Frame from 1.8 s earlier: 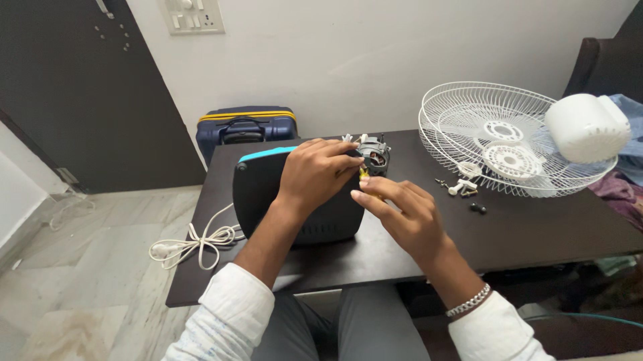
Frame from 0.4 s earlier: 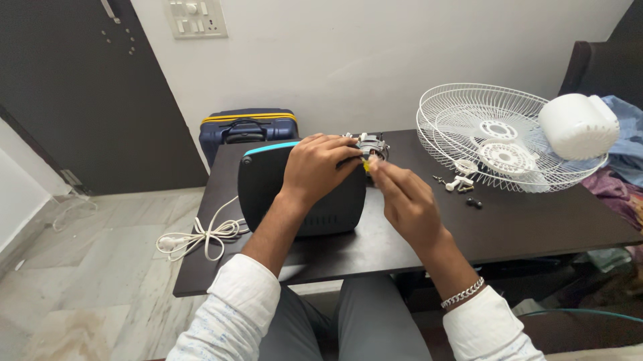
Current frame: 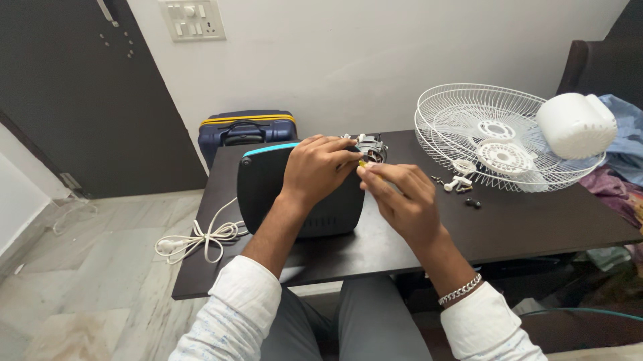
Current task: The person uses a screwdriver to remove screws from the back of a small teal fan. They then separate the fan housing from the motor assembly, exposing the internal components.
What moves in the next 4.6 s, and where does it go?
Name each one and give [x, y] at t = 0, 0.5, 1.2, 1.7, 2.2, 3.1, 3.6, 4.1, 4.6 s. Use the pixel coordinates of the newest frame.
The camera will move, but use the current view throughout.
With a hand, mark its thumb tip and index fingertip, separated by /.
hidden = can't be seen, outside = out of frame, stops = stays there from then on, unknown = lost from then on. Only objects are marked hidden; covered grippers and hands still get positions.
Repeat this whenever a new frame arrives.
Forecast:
yellow-handled screwdriver: [363, 165] [358, 173] [357, 180] [376, 168] [370, 173] [365, 169] stops
right hand: [362, 181]/[360, 171] [357, 191]/[352, 189] [343, 192]/[356, 188] [377, 178]/[384, 159] [374, 182]/[376, 168] [376, 177]/[366, 161] [373, 174]/[371, 168] [373, 178]/[360, 162] [378, 174]/[367, 162]

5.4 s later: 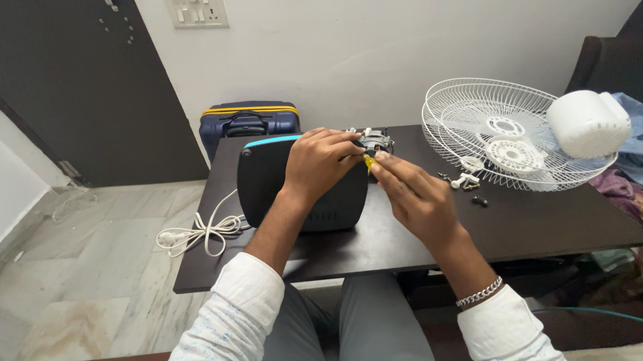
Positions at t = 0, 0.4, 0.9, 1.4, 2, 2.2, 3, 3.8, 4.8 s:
yellow-handled screwdriver: [370, 161] [367, 163] [372, 166] [370, 163] [368, 161] [370, 161] [426, 178] [498, 202] [437, 205]
black rubber foot with screw: [484, 203] [484, 203] [484, 203] [484, 203] [484, 203] [484, 203] hidden [478, 200] [414, 204]
left hand: [360, 152]/[358, 151] [362, 153]/[359, 152] [363, 155]/[360, 152] [363, 154]/[359, 151] [364, 155]/[362, 151] [363, 155]/[361, 151] [362, 160]/[357, 146] [359, 164]/[362, 143] [319, 149]/[319, 139]
right hand: [379, 177]/[373, 165] [384, 178]/[371, 171] [372, 180]/[381, 168] [364, 180]/[370, 170] [371, 175]/[371, 168] [371, 171]/[375, 164] [453, 157]/[451, 160] [477, 202]/[483, 193] [418, 208]/[418, 204]

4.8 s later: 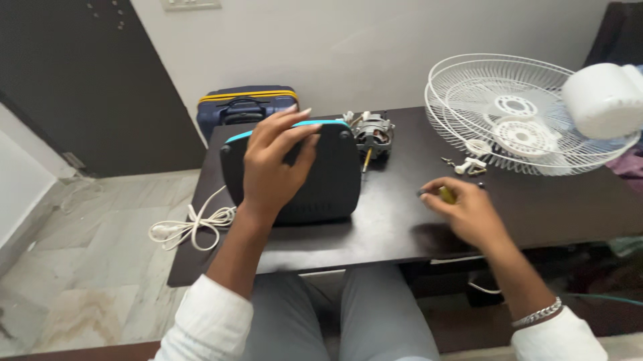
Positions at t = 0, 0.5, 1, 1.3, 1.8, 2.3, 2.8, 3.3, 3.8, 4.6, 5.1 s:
yellow-handled screwdriver: [446, 195] [386, 206] [390, 212] [335, 217] [316, 216] [315, 215] [315, 216] [316, 218] [316, 216] [318, 213] [320, 213]
teal fan body with black base: [292, 173] [292, 173] [314, 176] [314, 167] stops
black rubber foot with screw: [421, 194] [363, 207] [366, 211] [314, 218] [298, 217] stops
left hand: [314, 138]/[312, 127] [251, 211]/[243, 191] [288, 205]/[278, 183] [290, 199]/[282, 190] [293, 199]/[284, 194] [291, 198]/[285, 191] [292, 200]/[287, 193] [294, 203]/[288, 197] [293, 204]/[288, 196] [294, 210]/[286, 196] [297, 218]/[287, 187]
right hand: [425, 198]/[426, 194] [365, 211]/[367, 202] [368, 218]/[373, 207] [318, 222]/[320, 217] [302, 220]/[304, 211] [300, 220]/[304, 209] [300, 222]/[303, 211] [302, 219]/[306, 211] [300, 216]/[309, 211] [299, 216]/[309, 208] [305, 215]/[310, 206]

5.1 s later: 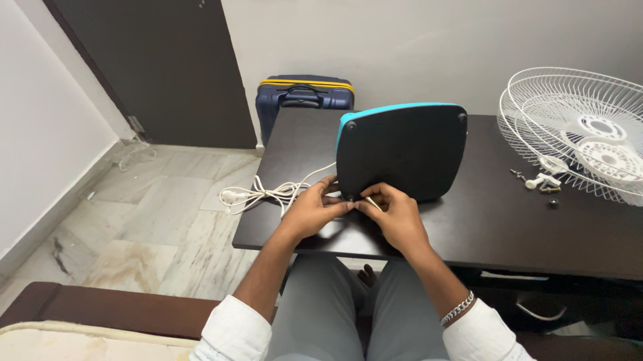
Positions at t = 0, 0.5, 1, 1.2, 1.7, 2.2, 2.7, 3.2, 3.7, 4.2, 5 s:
yellow-handled screwdriver: [374, 204] [373, 201] [469, 170] [455, 178] [455, 184] [455, 184] [456, 185] [461, 184] [440, 208] [368, 232] [356, 236]
left hand: [350, 205]/[341, 174] [346, 203]/[337, 177] [344, 203]/[335, 174] [342, 203]/[334, 175] [337, 202]/[329, 174] [339, 202]/[331, 174] [342, 199]/[331, 175] [343, 202]/[332, 175] [349, 210]/[332, 172] stops
right hand: [359, 203]/[364, 195] [363, 199]/[367, 190] [440, 160]/[470, 151] [427, 172]/[440, 167] [425, 177]/[439, 170] [426, 178]/[443, 168] [426, 179]/[441, 172] [432, 184]/[463, 173] [460, 188]/[433, 202] [354, 231]/[367, 229] [351, 235]/[348, 226]

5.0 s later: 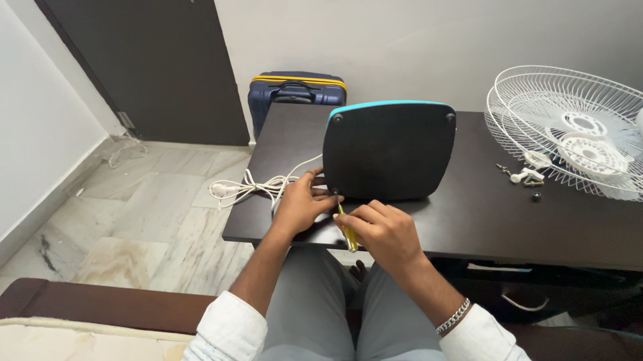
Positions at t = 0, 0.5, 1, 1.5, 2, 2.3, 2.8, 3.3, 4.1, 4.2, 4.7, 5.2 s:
yellow-handled screwdriver: [347, 228] [349, 224] [349, 221] [346, 211] [345, 214] [343, 208] [342, 212] [339, 216] [340, 209] stops
left hand: [339, 200]/[322, 169] [336, 199]/[314, 181] [337, 197]/[339, 190] stops
right hand: [342, 227]/[339, 218] [341, 220]/[341, 210] [337, 222]/[345, 207] [352, 240]/[340, 228] [348, 238]/[336, 230] [346, 231]/[339, 224] [343, 241]/[334, 239] [339, 238]/[324, 238] [343, 238]/[329, 231] [341, 238]/[328, 233] [339, 242]/[321, 238] [344, 238]/[328, 231]

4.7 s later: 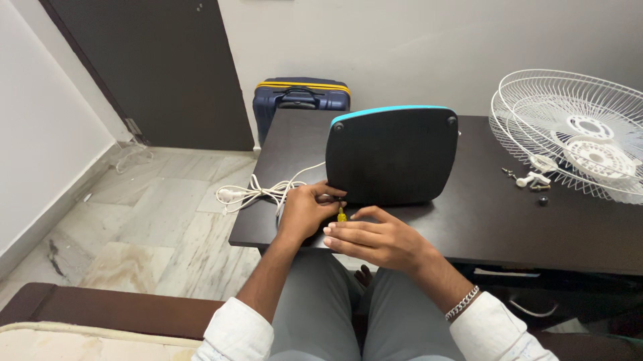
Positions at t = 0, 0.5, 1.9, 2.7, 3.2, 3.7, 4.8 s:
yellow-handled screwdriver: [342, 217] [345, 215] [357, 227] [351, 214] [346, 214] [345, 209] [353, 216]
right hand: [344, 247]/[326, 243] [348, 243]/[333, 236] [354, 235]/[348, 234] [349, 234]/[340, 226] [352, 240]/[340, 234] [349, 238]/[334, 230] [346, 231]/[363, 233]

